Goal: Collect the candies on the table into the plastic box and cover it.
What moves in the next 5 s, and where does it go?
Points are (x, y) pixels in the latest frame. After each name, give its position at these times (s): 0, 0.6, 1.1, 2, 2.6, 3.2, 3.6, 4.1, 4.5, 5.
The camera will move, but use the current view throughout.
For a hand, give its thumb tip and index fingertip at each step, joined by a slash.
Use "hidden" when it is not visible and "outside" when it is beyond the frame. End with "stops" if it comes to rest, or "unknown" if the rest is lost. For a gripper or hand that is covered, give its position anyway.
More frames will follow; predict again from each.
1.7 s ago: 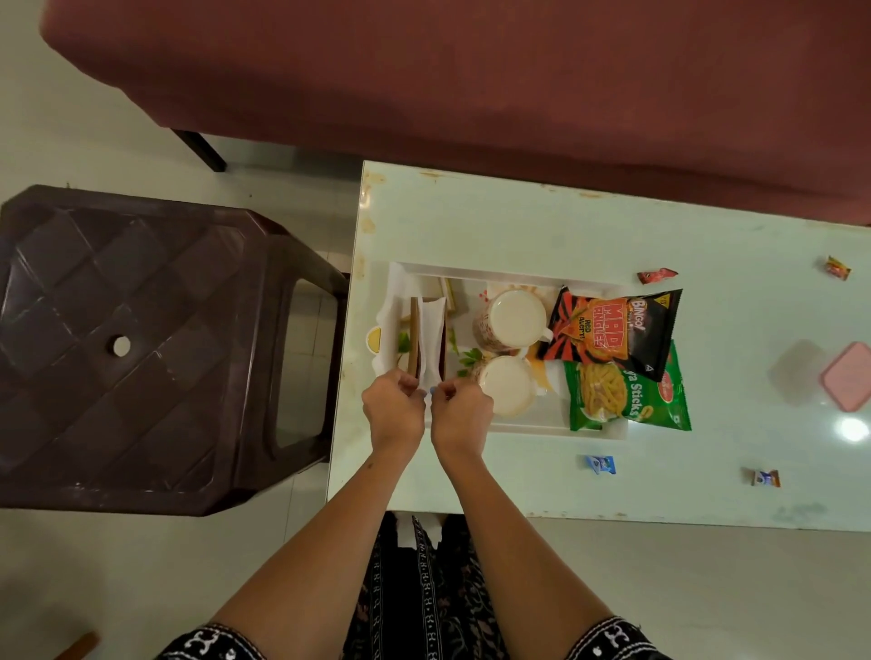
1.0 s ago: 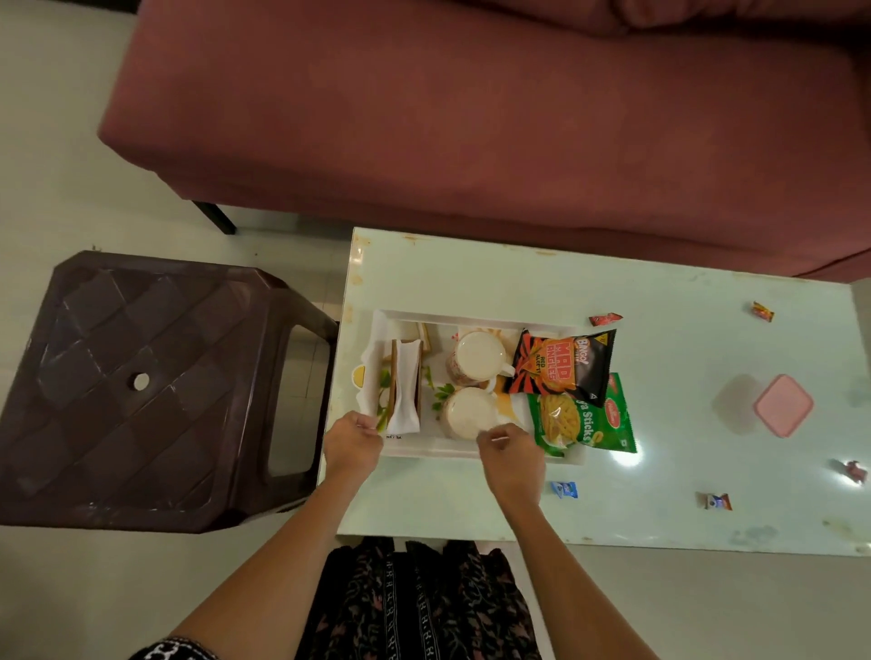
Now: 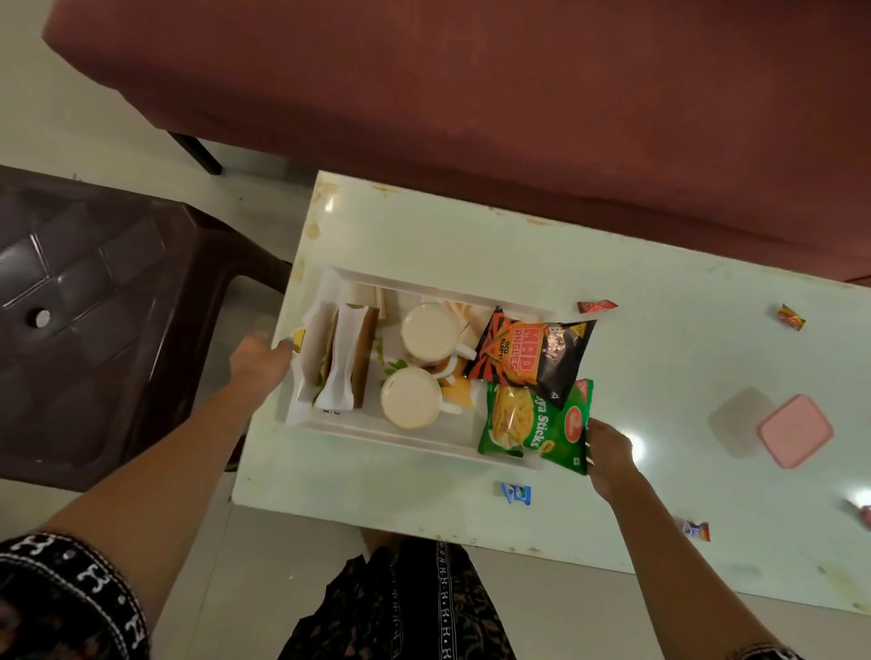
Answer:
white tray loaded with mugs, tissue holder and snack bags: (425, 365) (426, 366) (427, 368) (565, 412) (576, 406) stops
pink plastic lid: (795, 430) (795, 430) (795, 430) (795, 430) (795, 430) (795, 430) (795, 430) (795, 430) (811, 436) (829, 517)
clear plastic box: (780, 430) (780, 430) (780, 430) (780, 430) (780, 430) (780, 430) (780, 430) (780, 430) (795, 440) (797, 513)
left hand: (290, 338)/(267, 338) (300, 349)/(292, 338) (302, 353)/(297, 340) (418, 388)/(433, 376) (449, 395)/(465, 383) (441, 389)/(445, 375) (527, 444)/(513, 417) (807, 608)/(802, 591) (818, 612)/(828, 609) (818, 538)/(791, 530)
right hand: (583, 437)/(574, 427) (571, 385)/(556, 388) (564, 391)/(552, 394) (723, 436)/(703, 441) (705, 420)/(687, 425) (726, 430)/(719, 429) (810, 468)/(804, 466) (768, 453)/(793, 409) (781, 464)/(798, 447) (833, 538)/(833, 499)

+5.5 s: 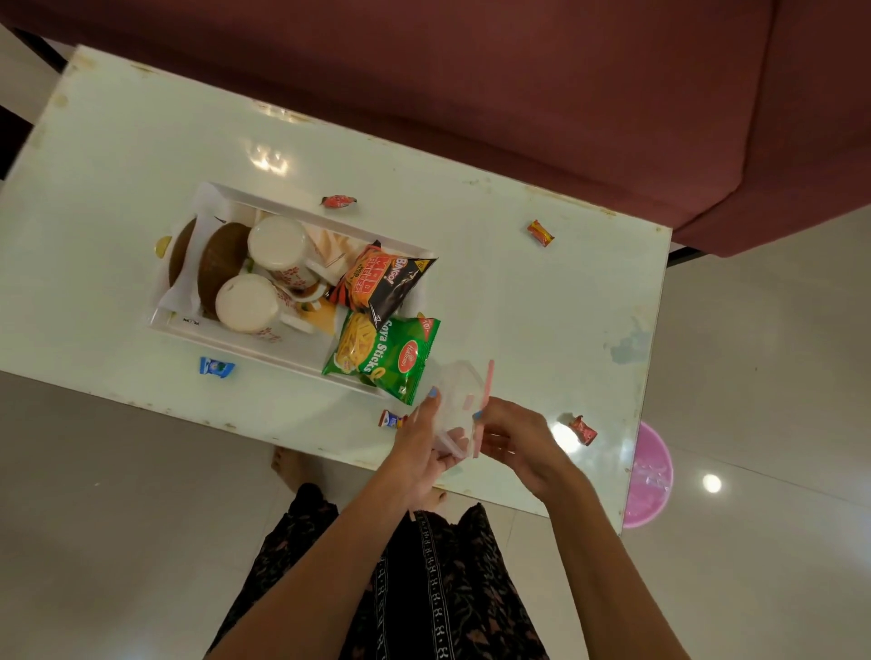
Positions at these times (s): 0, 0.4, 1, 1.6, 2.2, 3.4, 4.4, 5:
pink plastic lid: (485, 407) (530, 381) (543, 363) stops
clear plastic box: (457, 407) (461, 422) (473, 411) (479, 365) stops
red wrapped candy: (581, 430) (581, 430) (581, 430) (535, 452) (490, 473) (480, 352) stops
blue and gold wrapped candy: (393, 420) (393, 420) (393, 420) (393, 420) (394, 426) (477, 367) stops
light blue wrapped candy: (216, 367) (216, 367) (216, 367) (216, 367) (216, 367) (216, 367) (429, 482) (456, 446)
gold wrapped candy: (540, 233) (540, 233) (540, 233) (540, 233) (540, 233) (540, 233) (540, 233) (531, 260)
left hand: (443, 392)/(452, 404) (441, 398)/(461, 420) (446, 399)/(462, 436) (412, 434)/(394, 427) (405, 426)/(393, 424) (271, 373)/(271, 369) (444, 487)/(444, 471) (476, 448)/(471, 436)
right hand: (471, 425)/(468, 410) (508, 383)/(545, 379) (490, 418)/(492, 427) (571, 419)/(585, 403) (485, 466)/(480, 457) (513, 370)/(508, 363) (539, 291)/(541, 282) (539, 273)/(528, 254)

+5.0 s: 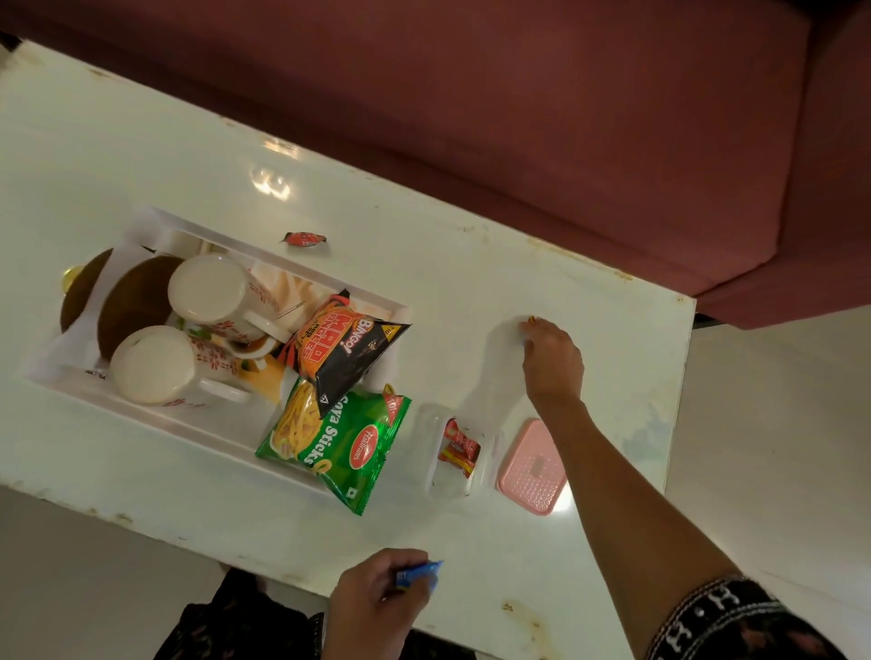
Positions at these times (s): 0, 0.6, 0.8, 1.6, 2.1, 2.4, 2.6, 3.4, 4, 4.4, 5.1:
pink plastic lid: (533, 467) (533, 467) (533, 467) (533, 467) (533, 467) (533, 467) (533, 467) (533, 467) (532, 468) (470, 453) (457, 498)
clear plastic box: (459, 455) (459, 455) (459, 455) (459, 455) (459, 455) (459, 455) (459, 455) (459, 455) (461, 465) (455, 468) (455, 499)
light blue wrapped candy: (418, 573) (450, 485) (462, 473) (454, 490) (454, 490) (454, 490) (454, 490) (454, 490) (454, 490) hidden hidden
gold wrapped candy: (531, 324) (484, 464) (481, 467) hidden hidden (473, 471) (473, 471) (473, 471) (473, 471) hidden hidden
slim red wrapped candy: (305, 240) (305, 240) (305, 240) hidden hidden (362, 220) (419, 321) (456, 469) (460, 481) hidden hidden
left hand: (441, 596)/(436, 573) (465, 498)/(466, 482) (463, 488)/(471, 469) (294, 212)/(302, 207) (302, 228)/(307, 220) (370, 229)/(366, 217) (425, 332)/(419, 301) (456, 470)/(463, 445) (426, 483)/(434, 436) (429, 485)/(438, 442) (427, 534)/(440, 449)
right hand: (540, 342)/(527, 317) (487, 471)/(493, 465) (489, 480)/(487, 468) (448, 415)/(449, 403) (450, 423)/(451, 409) (465, 434)/(466, 418) (486, 451)/(487, 435) (528, 476)/(565, 472) (500, 465)/(579, 458) (429, 463)/(504, 444) (456, 535)/(495, 471)

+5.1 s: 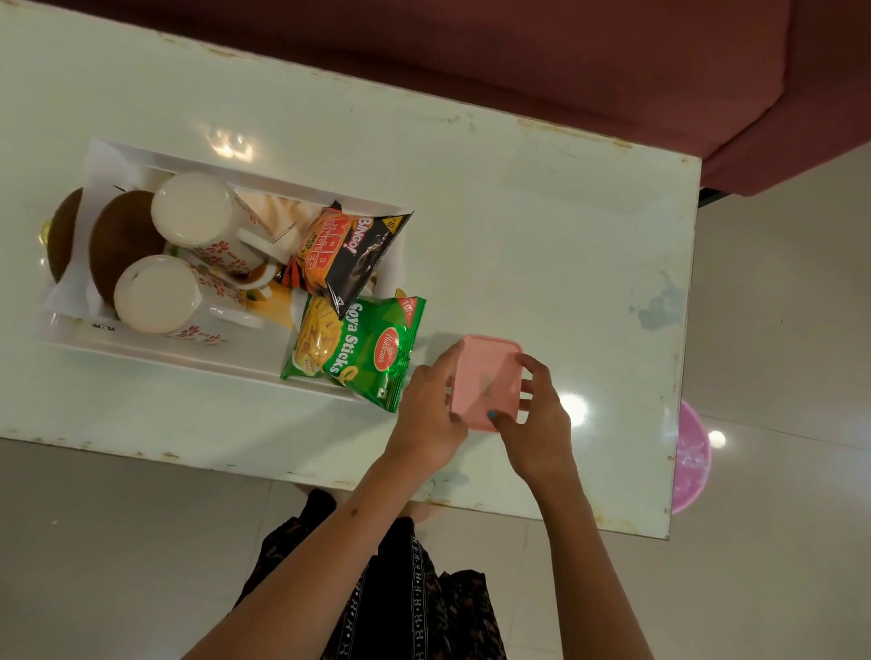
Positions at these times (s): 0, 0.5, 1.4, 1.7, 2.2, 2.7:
pink plastic lid: (486, 382) (485, 385) (485, 383) (489, 388) (490, 355) (449, 326)
clear plastic box: (483, 386) (482, 390) (482, 391) (486, 394) (488, 363) (450, 332)
left hand: (462, 418)/(462, 339) (472, 436)/(460, 330) (472, 429)/(462, 327) (474, 427)/(458, 329) (444, 402)/(430, 347) (370, 380)/(366, 337)
right hand: (490, 416)/(518, 353) (503, 445)/(501, 338) (510, 442)/(501, 341) (504, 421)/(528, 361) (515, 375)/(512, 369) (475, 343)/(477, 338)

